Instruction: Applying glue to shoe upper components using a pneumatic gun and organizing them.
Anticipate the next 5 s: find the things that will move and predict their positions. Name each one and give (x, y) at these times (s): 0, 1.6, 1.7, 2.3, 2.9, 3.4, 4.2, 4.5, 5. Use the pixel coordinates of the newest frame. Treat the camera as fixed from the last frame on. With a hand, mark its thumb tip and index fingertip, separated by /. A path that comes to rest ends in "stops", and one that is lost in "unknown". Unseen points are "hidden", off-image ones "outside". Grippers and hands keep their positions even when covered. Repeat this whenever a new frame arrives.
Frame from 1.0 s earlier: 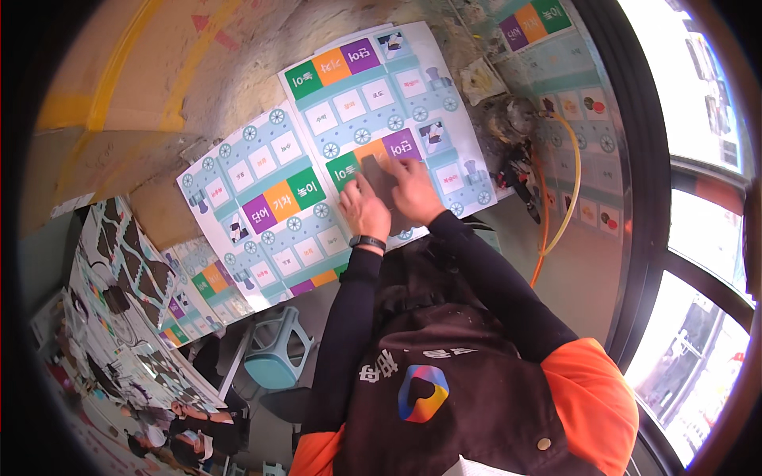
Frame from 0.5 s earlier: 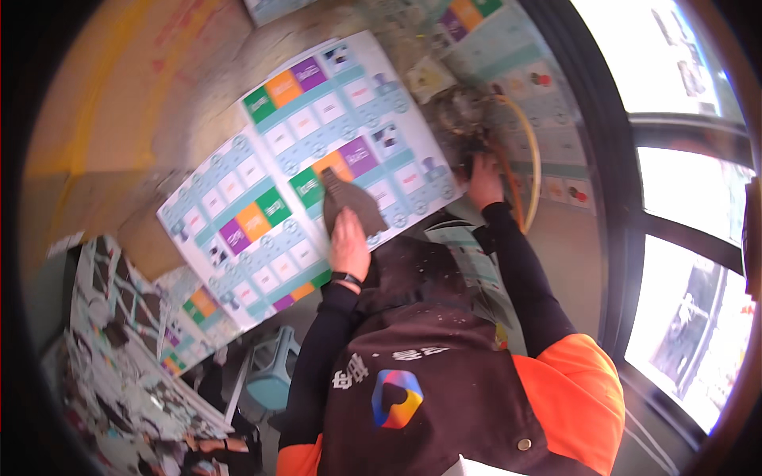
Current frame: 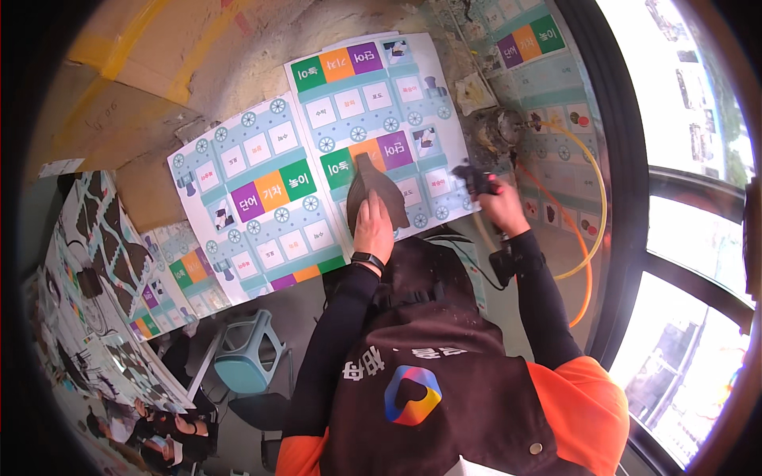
brown shoe upper piece: (374, 190) (371, 192) (371, 193) (373, 194) (374, 196) (374, 196) (379, 192) (397, 197) (410, 210)
black pneumatic glue gun: (476, 181) (387, 163) (387, 164) (390, 174) (394, 181) (399, 180) (436, 159) (497, 179) (507, 200)
left hand: (381, 218)/(377, 198) (384, 222)/(379, 200) (384, 222)/(379, 200) (385, 220)/(381, 200) (386, 219)/(381, 200) (386, 217)/(382, 200) (384, 220)/(381, 198) (373, 233)/(373, 210) (312, 307)/(309, 295)
right hand: (479, 199)/(479, 190) (393, 178)/(389, 173) (393, 178)/(389, 174) (398, 188)/(393, 184) (401, 202)/(399, 203) (406, 201)/(404, 199) (438, 179)/(436, 166) (501, 200)/(506, 180) (422, 210)/(437, 187)

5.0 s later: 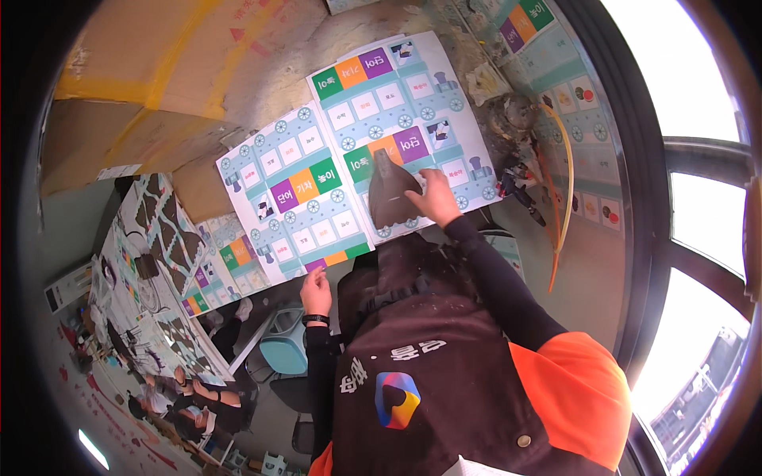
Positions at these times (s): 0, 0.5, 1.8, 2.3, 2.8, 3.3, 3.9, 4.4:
brown shoe upper piece: (392, 193) (385, 197) (166, 358) (139, 316) (132, 301) (137, 296) (133, 301) (133, 301)
left hand: (321, 278)/(320, 268) (307, 305)/(305, 298) (166, 375)/(163, 369) (136, 318)/(138, 319) (128, 304)/(129, 303) (134, 300)/(134, 305) (148, 299)/(148, 296) (167, 301)/(169, 299)
right hand: (412, 194)/(426, 172) (383, 208)/(400, 190) (165, 372)/(156, 357) (171, 303)/(171, 299) (161, 304)/(163, 301) (160, 306)/(161, 303) (171, 267)/(174, 260) (174, 269)/(177, 258)

